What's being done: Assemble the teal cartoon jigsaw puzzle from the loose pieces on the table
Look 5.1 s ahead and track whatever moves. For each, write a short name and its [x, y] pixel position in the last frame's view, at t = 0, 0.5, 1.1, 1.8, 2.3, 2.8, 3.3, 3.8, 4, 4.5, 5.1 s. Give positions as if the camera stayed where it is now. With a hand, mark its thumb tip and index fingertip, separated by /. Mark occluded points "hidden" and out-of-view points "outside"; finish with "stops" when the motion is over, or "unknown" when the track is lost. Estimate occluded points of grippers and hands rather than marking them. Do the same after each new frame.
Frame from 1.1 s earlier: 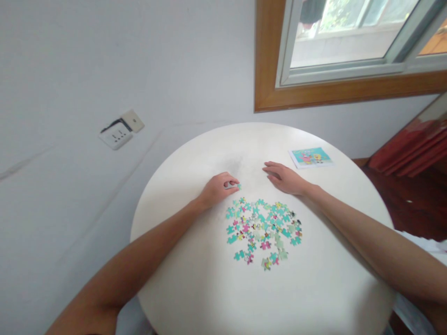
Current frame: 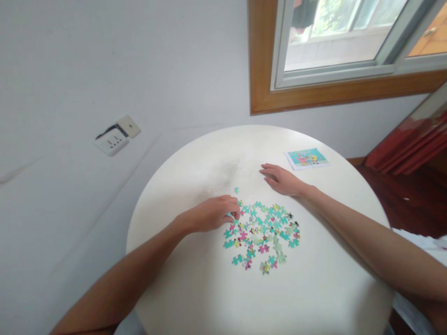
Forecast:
teal-green edge puzzle piece: hidden hidden hidden hidden hidden [235, 214] [233, 206] [248, 195] [254, 192] [257, 184] [251, 187]
left hand: [234, 220]/[237, 224] [236, 222]/[237, 224] [235, 221]/[241, 222] [236, 224]/[240, 220] [235, 222]/[237, 220] [236, 222]/[236, 220] [238, 210]/[236, 212] [248, 197]/[247, 197] [238, 191]/[241, 188] [240, 198]/[246, 193] [243, 199]/[251, 192]
right hand: [266, 179]/[258, 172] [267, 179]/[258, 173] [266, 179]/[258, 173] [266, 179]/[259, 172] [266, 179]/[258, 172] [266, 179]/[259, 172] [266, 176]/[259, 171] [245, 199]/[249, 197] [252, 188]/[251, 190] [259, 182]/[257, 185] [256, 185]/[253, 188]

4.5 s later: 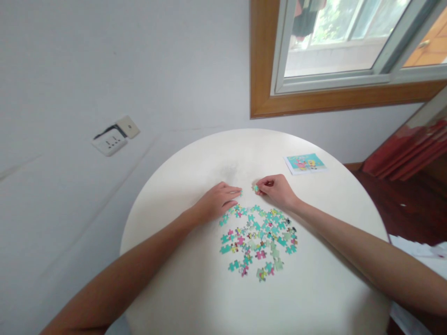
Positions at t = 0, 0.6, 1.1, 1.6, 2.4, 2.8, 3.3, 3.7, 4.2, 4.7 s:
teal-green edge puzzle piece: hidden hidden hidden [233, 210] [233, 210] [231, 209] [239, 191] [241, 193] [252, 191] [252, 192]
left hand: [238, 202]/[245, 197] [241, 203]/[249, 196] [242, 203]/[249, 194] [240, 202]/[248, 197] [231, 211]/[232, 209] [230, 209]/[231, 210] [240, 194]/[236, 193] [242, 195]/[238, 195] [244, 202]/[251, 195] [245, 204]/[252, 195]
right hand: [257, 186]/[256, 189] [255, 189]/[252, 192] [256, 188]/[254, 192] [253, 192]/[252, 192] [257, 187]/[256, 192] [257, 187]/[256, 192] [246, 192]/[244, 190] [245, 197]/[241, 197] [256, 192]/[252, 197] [258, 193]/[254, 198]

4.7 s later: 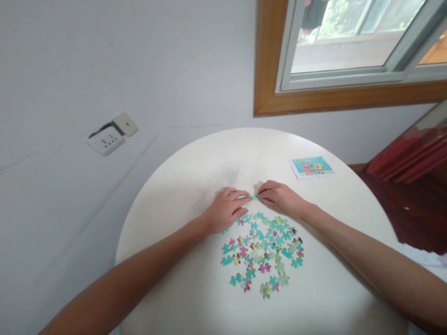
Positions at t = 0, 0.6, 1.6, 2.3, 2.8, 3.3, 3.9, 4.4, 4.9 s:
left hand: [247, 210]/[255, 201] [243, 203]/[251, 193] [237, 193]/[243, 195] [238, 193]/[244, 196] [238, 193]/[244, 196] [240, 201]/[248, 197] [241, 207]/[249, 205] stops
right hand: [262, 199]/[257, 204] [266, 187]/[262, 188] [265, 190]/[261, 189] [266, 189]/[261, 190] [266, 189]/[261, 189] [261, 195]/[258, 195] [259, 200]/[258, 201] [259, 199]/[257, 200] [263, 225]/[268, 220]

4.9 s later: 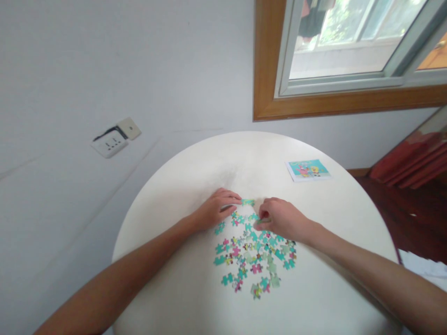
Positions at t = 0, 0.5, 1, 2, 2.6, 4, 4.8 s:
teal-green edge puzzle piece: [258, 222] [257, 221] [266, 194] [259, 201] [260, 201] [260, 202] [255, 200]
right hand: [257, 226]/[262, 221] [262, 226]/[260, 225] [267, 191]/[267, 190] [261, 200]/[261, 203] [262, 201]/[262, 204] [269, 197]/[266, 200] [260, 200]/[259, 203]

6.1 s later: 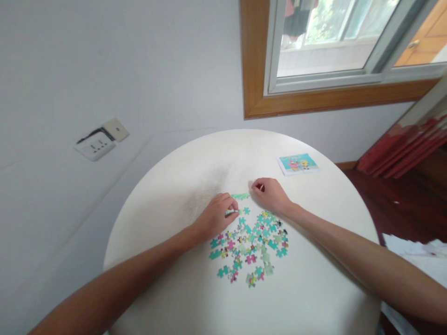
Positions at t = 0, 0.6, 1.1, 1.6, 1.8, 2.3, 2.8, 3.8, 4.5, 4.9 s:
teal-green edge puzzle piece: [238, 211] [235, 195] [237, 200] [249, 196] stops
left hand: [237, 213]/[237, 212] [235, 196]/[233, 197] [234, 198]/[237, 201] [237, 207]/[244, 198] [238, 208]/[246, 200] [238, 208]/[246, 200] [227, 197]/[236, 194] [227, 198]/[229, 196] [227, 194]/[229, 198] [227, 194]/[229, 198]
right hand: [255, 189]/[253, 193] [240, 200]/[240, 199] [241, 202]/[238, 200] [255, 197]/[251, 199] [254, 197]/[250, 200] [254, 196]/[250, 200] [260, 193]/[249, 197] [255, 193]/[254, 195] [254, 232]/[253, 237] [254, 241]/[257, 245]

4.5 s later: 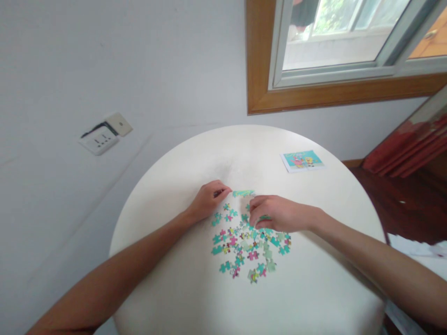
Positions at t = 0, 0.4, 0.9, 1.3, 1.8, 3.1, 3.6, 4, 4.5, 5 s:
teal puzzle piece: hidden [249, 231] [256, 200] [258, 191] stops
right hand: [257, 228]/[256, 234] [257, 237]/[259, 242] [259, 203]/[259, 206] [262, 188]/[260, 191] [261, 189]/[258, 192] [265, 186]/[256, 190] [264, 187]/[256, 188] [267, 183]/[262, 183] [263, 192]/[262, 193] [260, 191]/[260, 193]

